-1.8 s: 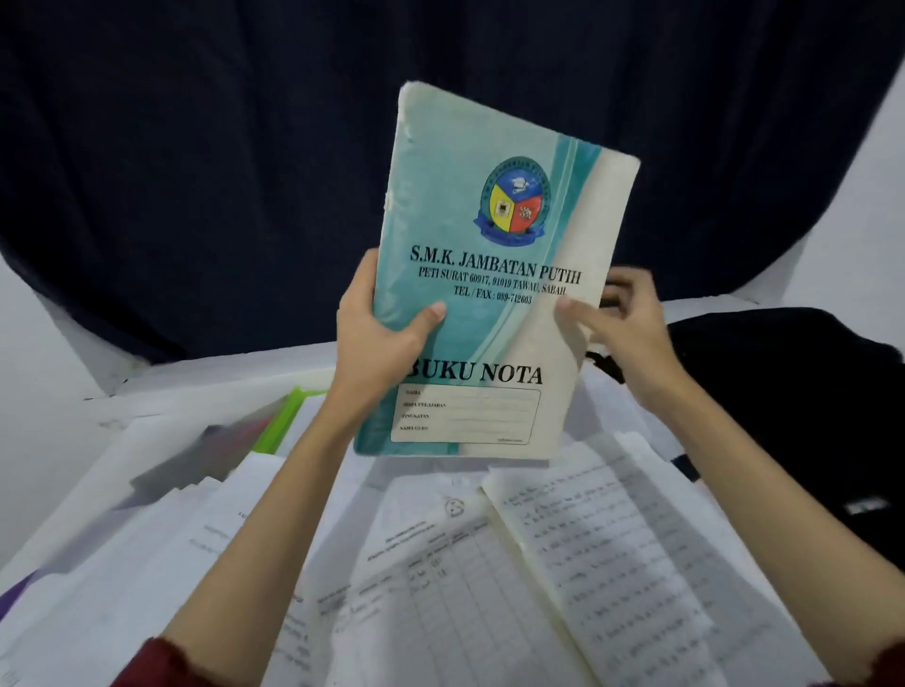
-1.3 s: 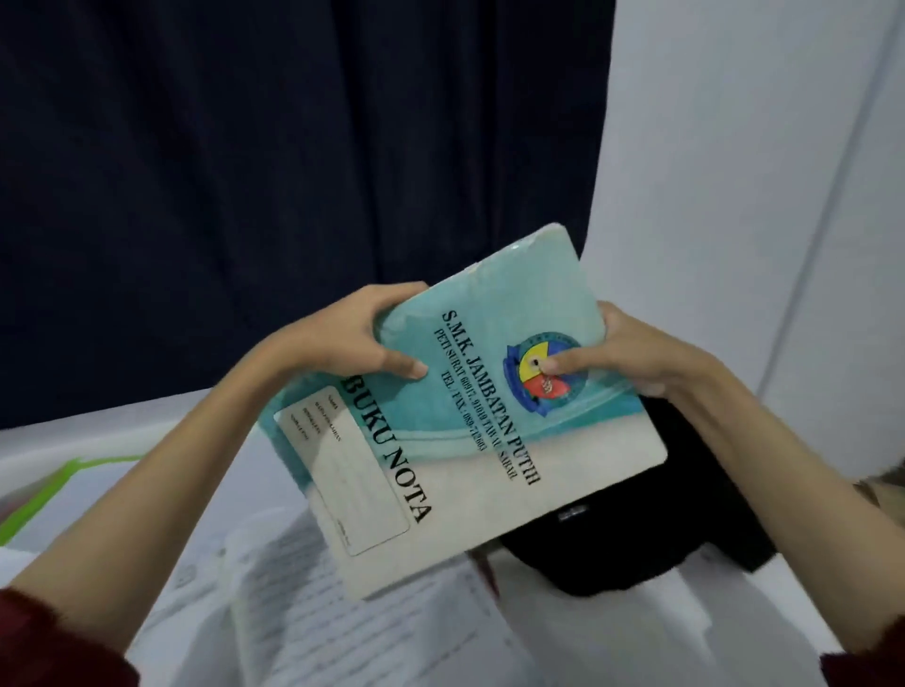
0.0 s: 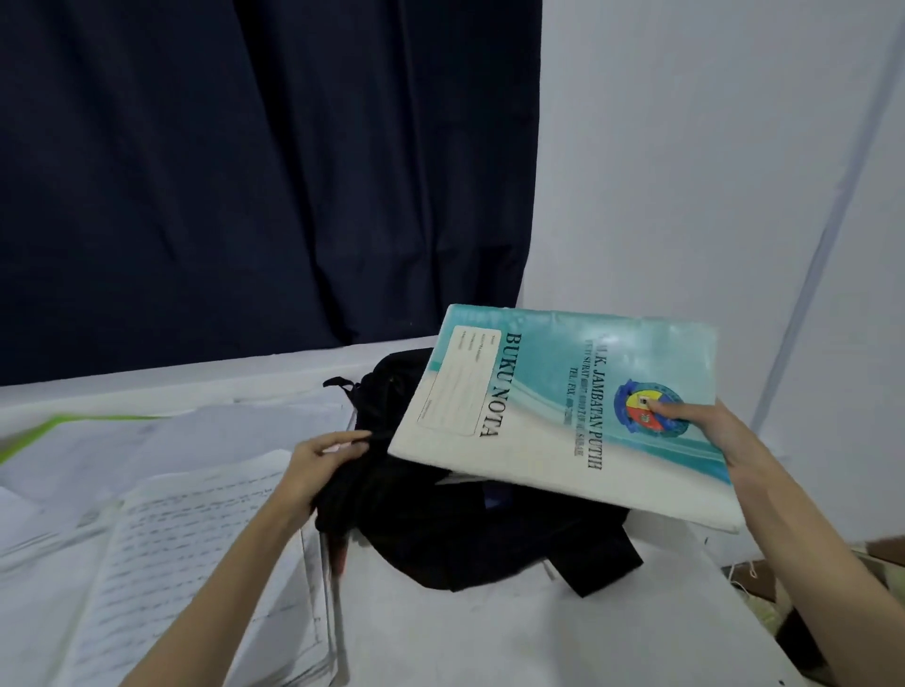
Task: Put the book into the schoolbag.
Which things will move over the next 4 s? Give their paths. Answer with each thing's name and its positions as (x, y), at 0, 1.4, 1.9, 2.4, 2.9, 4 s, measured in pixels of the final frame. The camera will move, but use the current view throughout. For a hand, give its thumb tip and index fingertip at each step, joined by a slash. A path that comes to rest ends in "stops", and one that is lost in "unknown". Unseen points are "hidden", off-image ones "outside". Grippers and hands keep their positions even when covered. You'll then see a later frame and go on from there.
teal and white notebook stack: (566, 408) (485, 418) (482, 422) (483, 425) (485, 439) hidden
worn green and white notebook stack: (127, 581) (127, 581) (127, 581) (127, 581) (127, 581) (145, 634)
black schoolbag: (467, 510) (491, 448) (485, 432) (487, 423) (485, 441) (288, 478)
left hand: (366, 452)/(372, 437) (454, 247)/(458, 250) (446, 248)/(452, 253) (463, 248)/(469, 249) (437, 291)/(442, 291) outside
right hand: (638, 404)/(636, 388) (479, 449)/(485, 449) (517, 459)/(557, 430) (505, 457)/(552, 418) (553, 442)/(572, 413) (75, 603)/(93, 570)

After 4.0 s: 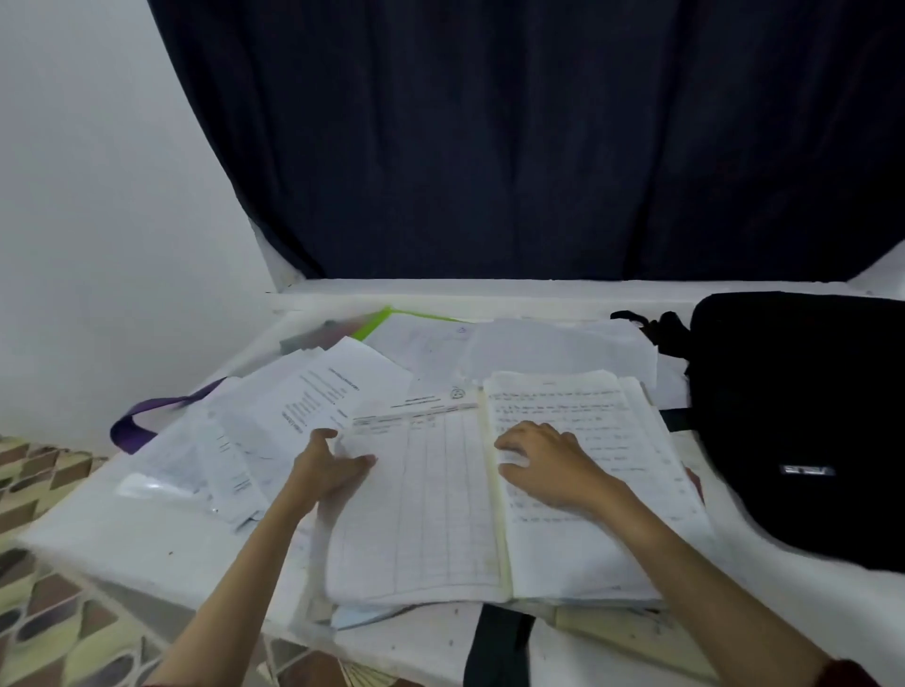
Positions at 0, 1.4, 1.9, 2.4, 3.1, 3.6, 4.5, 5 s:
worn green and white notebook stack: (495, 496) (607, 472) (551, 299) (543, 307) (547, 312) (541, 311) (561, 308) (747, 337)
left hand: (375, 454)/(333, 435) (535, 402)/(523, 383) (486, 278)/(482, 253) (498, 324)/(492, 310) (487, 196)/(486, 203) (489, 215)/(497, 231) (508, 333)/(493, 299) (680, 327)/(666, 295)
right hand: (499, 458)/(493, 436) (647, 430)/(684, 434) (600, 294)/(645, 267) (582, 309)/(593, 301) (600, 267)/(630, 264) (621, 240)/(641, 251) (619, 330)/(622, 310) (841, 379)/(850, 307)

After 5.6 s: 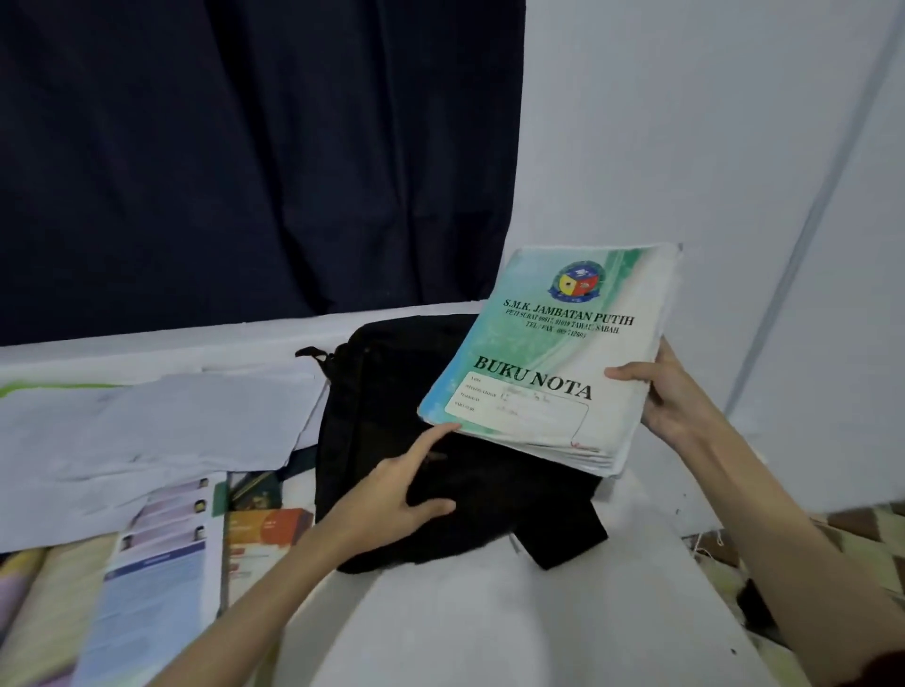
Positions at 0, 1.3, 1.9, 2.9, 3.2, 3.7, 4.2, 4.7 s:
worn green and white notebook stack: (559, 354) (564, 380) (577, 401) (511, 418) (507, 415) (500, 409) (493, 398) (455, 392)
black schoolbag: (431, 446) (436, 425) (452, 425) (450, 432) (449, 431) (452, 429) (466, 412) (471, 399)
left hand: (458, 501)/(459, 417) (385, 306)/(401, 278) (424, 267)/(456, 236) (432, 291)/(466, 260) (437, 292)/(471, 262) (437, 282)/(473, 250) (439, 258)/(483, 227) (438, 256)/(485, 224)
right hand: (602, 375)/(614, 322) (590, 391)/(614, 367) (588, 418)/(615, 398) (526, 395)/(523, 393) (588, 424)/(627, 391) (572, 407)/(595, 393) (508, 424)/(531, 411) (457, 424)/(455, 425)

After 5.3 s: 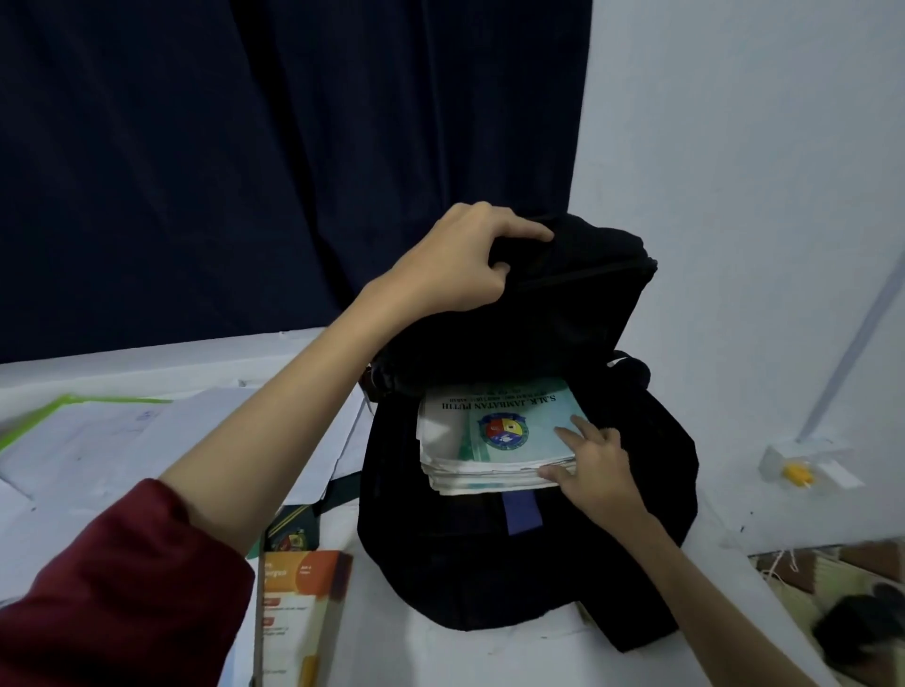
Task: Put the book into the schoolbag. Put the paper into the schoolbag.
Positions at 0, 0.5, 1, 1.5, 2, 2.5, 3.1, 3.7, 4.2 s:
worn green and white notebook stack: (498, 422) (502, 427) (583, 454) hidden hidden hidden hidden hidden hidden
black schoolbag: (523, 432) (522, 441) (523, 451) (467, 413) stops
stack of white lined papers: (156, 446) (156, 446) (156, 446) (156, 446) (146, 474) (156, 470) (185, 466) (174, 466) (169, 463)
left hand: (499, 262)/(554, 227) (471, 282)/(519, 246) (407, 468)/(423, 440) outside (26, 521)/(6, 544) (68, 475)/(57, 468) (81, 478)/(91, 478) (77, 480)/(87, 479) (69, 479)/(86, 477)
right hand: (539, 466)/(557, 423) (459, 473)/(466, 454) (473, 402)/(475, 395) (154, 501)/(164, 488) (144, 495)/(174, 472) (193, 400)/(182, 415) (197, 517)/(190, 486) (181, 505)/(206, 489) (165, 448)/(170, 459)

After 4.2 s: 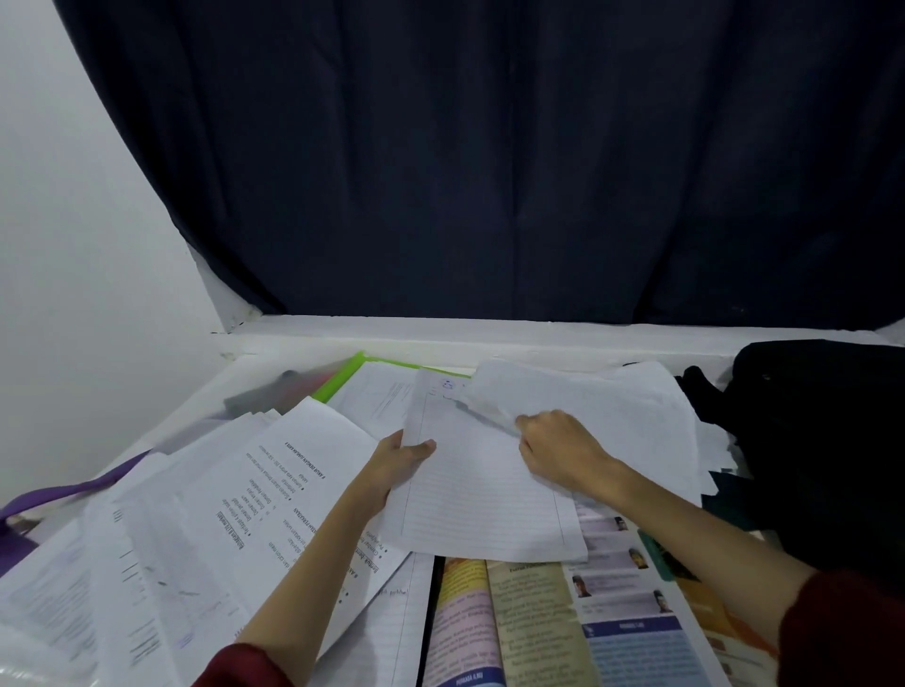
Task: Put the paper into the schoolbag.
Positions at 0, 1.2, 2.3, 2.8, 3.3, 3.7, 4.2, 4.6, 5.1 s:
stack of white lined papers: (537, 446) (508, 374) (543, 274) (531, 346) (532, 325) (526, 325) (526, 317) (515, 338) (481, 317)
lined sheet with school letterhead: hidden hidden (699, 229) (647, 311) (663, 267) (667, 264) (653, 302) (653, 268) (624, 318)
left hand: (434, 441)/(436, 441) (459, 353)/(452, 316) (504, 298)/(485, 288) (491, 288)/(482, 295) (481, 285)/(468, 290) (476, 311)/(470, 304) (477, 306)/(474, 301) (467, 299)/(470, 302) (447, 287)/(445, 285)
right hand: (527, 429)/(525, 441) (566, 368)/(568, 376) (598, 288)/(631, 277) (598, 324)/(598, 325) (594, 332)/(603, 325) (613, 290)/(656, 281) (650, 272)/(652, 283) (678, 168)/(696, 185) (755, 150)/(740, 216)

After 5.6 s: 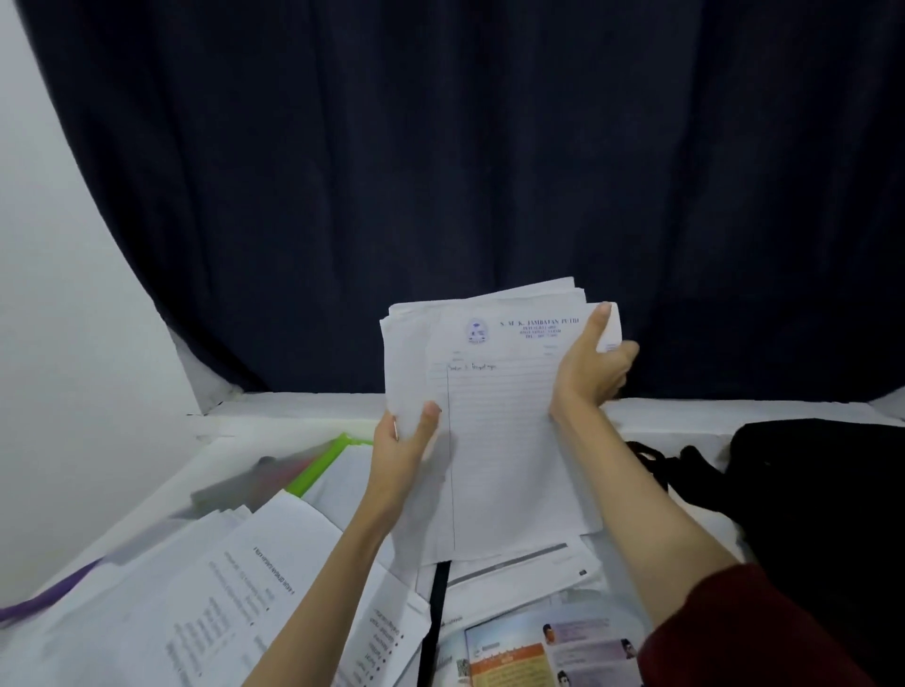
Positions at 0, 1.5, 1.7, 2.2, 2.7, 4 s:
stack of white lined papers: (488, 425) (299, 591) (298, 656) (327, 659) (305, 613) outside
lined sheet with school letterhead: (512, 432) (308, 589) (307, 652) (335, 655) (305, 613) outside
pile of white printed papers: (205, 602) (205, 602) (205, 602) outside outside outside
left hand: (435, 401)/(435, 395) (215, 615)/(205, 614) (195, 675)/(197, 651) (222, 641)/(207, 622) (208, 618)/(184, 592) outside
right hand: (612, 304)/(598, 338) (346, 495)/(341, 486) (342, 549)/(351, 520) (363, 562)/(385, 521) (336, 509)/(325, 499) (194, 588)/(205, 566)

